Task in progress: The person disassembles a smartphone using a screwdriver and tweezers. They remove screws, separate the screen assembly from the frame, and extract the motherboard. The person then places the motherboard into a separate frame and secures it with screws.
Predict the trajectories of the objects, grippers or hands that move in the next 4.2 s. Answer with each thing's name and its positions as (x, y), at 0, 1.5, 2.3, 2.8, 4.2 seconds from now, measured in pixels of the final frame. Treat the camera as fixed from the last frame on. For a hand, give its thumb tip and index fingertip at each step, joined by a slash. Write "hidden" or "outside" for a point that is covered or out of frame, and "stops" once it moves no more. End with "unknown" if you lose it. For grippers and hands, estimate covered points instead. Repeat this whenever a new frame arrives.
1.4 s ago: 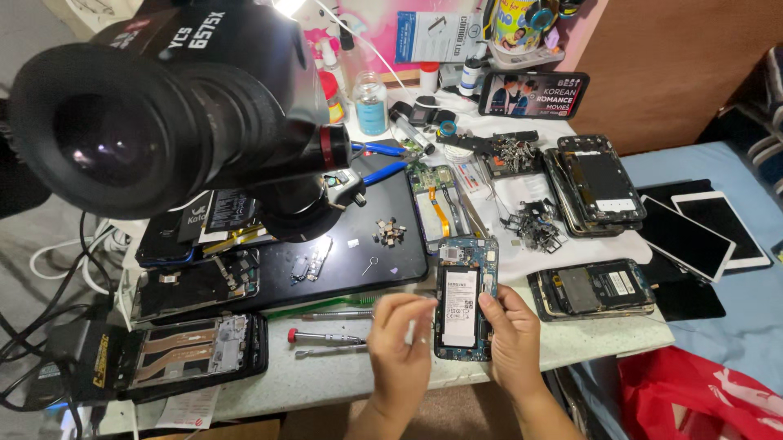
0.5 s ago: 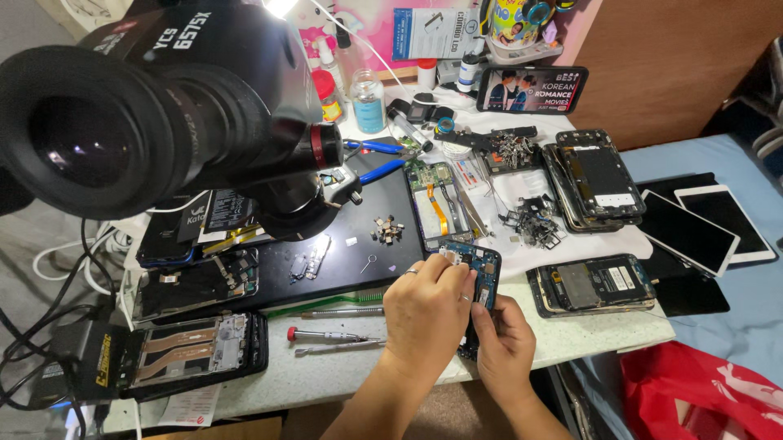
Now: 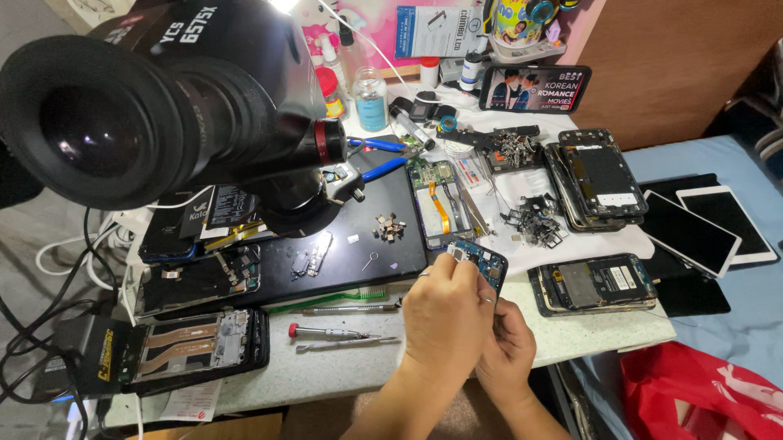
smartphone frame with blue motherboard: (480, 279) (480, 289) (435, 277) (455, 295) (449, 303)
phone battery with white label: hidden (471, 298) (435, 280) (452, 297) (448, 306)
left hand: (479, 282)/(471, 283) (445, 328)/(448, 301) (440, 309)/(441, 282) (455, 317)/(449, 290) (446, 310)/(434, 303)
right hand: (479, 317)/(479, 305) (496, 292)/(493, 289) (470, 322)/(456, 312) (462, 293)/(469, 265) (449, 300)/(466, 274)

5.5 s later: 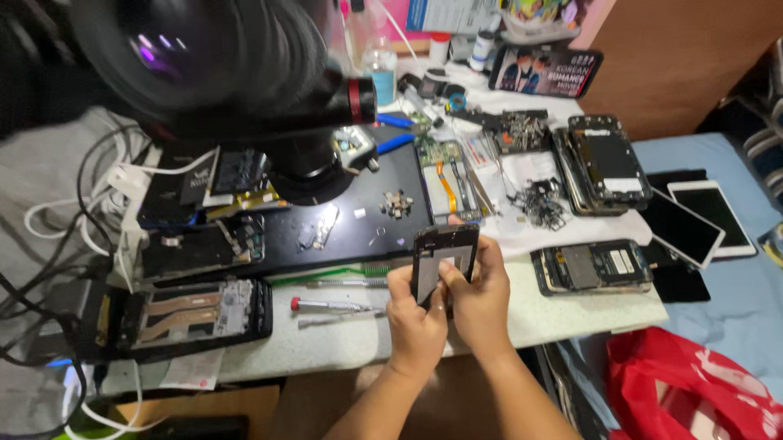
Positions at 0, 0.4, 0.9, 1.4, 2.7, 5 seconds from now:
smartphone frame with blue motherboard: (443, 268) (448, 245) (480, 251) (481, 246) (491, 274) (502, 275)
phone battery with white label: (438, 274) (451, 268) (468, 260) (463, 271) (402, 307) (384, 307)
left hand: (439, 282)/(421, 270) (452, 289)/(437, 255) (447, 268)/(444, 234) (466, 274)/(445, 247) (377, 281)/(415, 278) (407, 308)/(393, 280)
right hand: (445, 265)/(456, 236) (432, 310)/(453, 253) (513, 264)/(467, 252) (508, 260)/(469, 253) (488, 292)/(528, 267) (515, 360)/(523, 341)

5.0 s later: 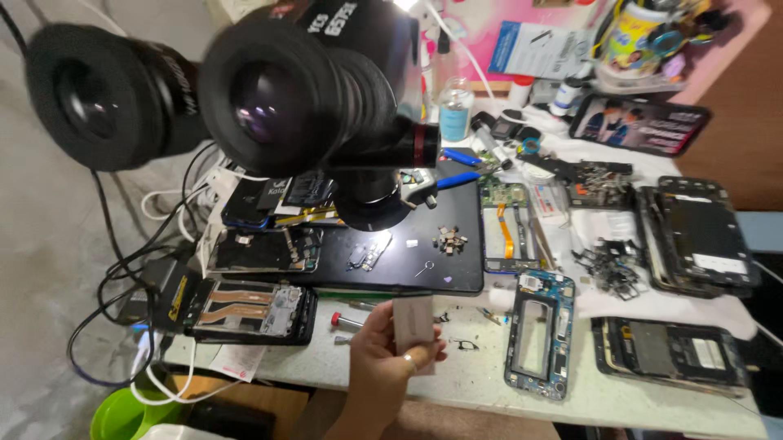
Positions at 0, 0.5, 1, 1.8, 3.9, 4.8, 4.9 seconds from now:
smartphone frame with blue motherboard: (540, 334) (540, 334) (540, 334) (540, 334) (540, 334) (563, 326) (554, 317)
phone battery with white label: (414, 332) (468, 340) (462, 365) (456, 379) (297, 178) stops
left hand: (430, 342)/(422, 310) (450, 390)/(455, 324) (442, 372)/(439, 366) (432, 394)/(428, 376) outside (507, 349)/(504, 328) (512, 345)/(509, 315)
right hand: (547, 425)/(560, 407) (469, 362)/(476, 339) (490, 344)/(488, 346) (490, 359)/(485, 349) outside (559, 331)/(599, 302) (555, 325)/(601, 290)

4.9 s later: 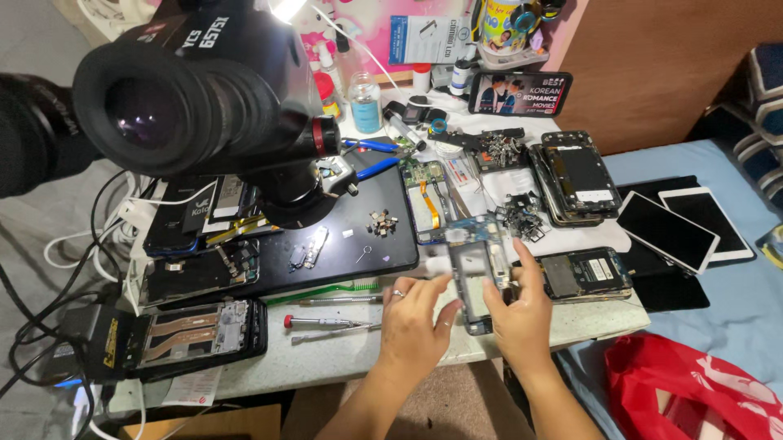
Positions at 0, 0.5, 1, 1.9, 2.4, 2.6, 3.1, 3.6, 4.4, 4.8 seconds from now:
smartphone frame with blue motherboard: (481, 271) (454, 281) (460, 270) (469, 266) (474, 266) (475, 267) (477, 267) (479, 268) (459, 280) (459, 289)
left hand: (455, 305)/(447, 280) (435, 277)/(422, 240) (430, 271)/(426, 257) (458, 326)/(458, 310) (475, 327)/(476, 314) (474, 332)/(474, 319) (480, 322)/(482, 311) (480, 332)/(478, 311) (435, 336)/(445, 319) (436, 352)/(428, 315)
right hand: (488, 281)/(516, 244) (488, 279)/(476, 254) (490, 277)/(485, 252) (500, 271)/(494, 246) (507, 270)/(499, 247) (509, 270)/(501, 247) (511, 269)/(499, 248) (515, 275)/(508, 251) (495, 285)/(485, 259) (500, 277)/(493, 262)

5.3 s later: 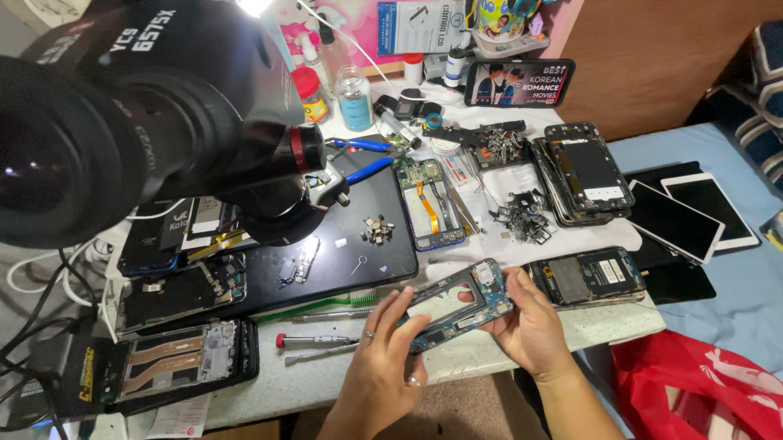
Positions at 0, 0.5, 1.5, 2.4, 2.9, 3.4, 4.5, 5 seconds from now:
smartphone frame with blue motherboard: (453, 306) (445, 310) (441, 308) (432, 310) (432, 310) (432, 310) (438, 315) (420, 338)
left hand: (416, 359)/(425, 316) (423, 357)/(426, 321) (423, 354)/(423, 330) stops
right hand: (514, 275)/(489, 273) (499, 279)/(476, 283) (499, 287)/(487, 285) (482, 310)/(486, 289) (479, 307)/(477, 295) (490, 302)/(494, 290) (486, 278)/(503, 264) (396, 233)/(387, 204)

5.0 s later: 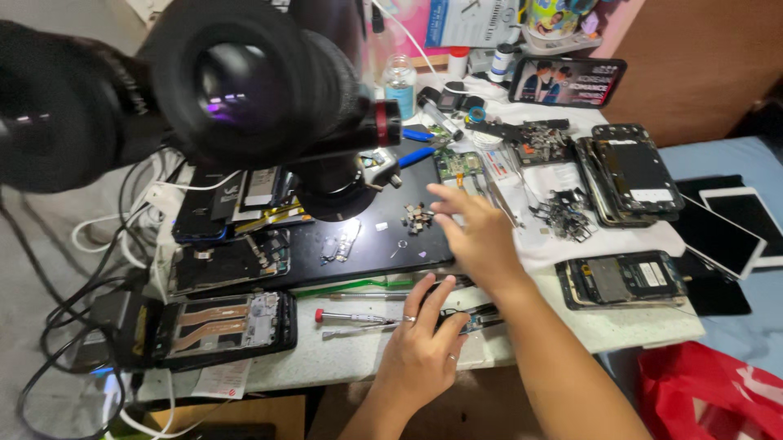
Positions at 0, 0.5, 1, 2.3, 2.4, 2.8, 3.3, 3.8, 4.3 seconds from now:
smartphone frame with blue motherboard: (459, 320) (473, 296) (476, 297) (477, 297) (479, 296) (485, 299) (482, 297) (485, 298) (489, 294)
right hand: (441, 215)/(435, 186) (532, 293)/(529, 277) (528, 301)/(526, 273) (532, 295)/(519, 273) (533, 293)/(520, 272) (543, 292)/(525, 274) (541, 292)/(526, 275) (543, 292)/(526, 276) (549, 290)/(531, 275)

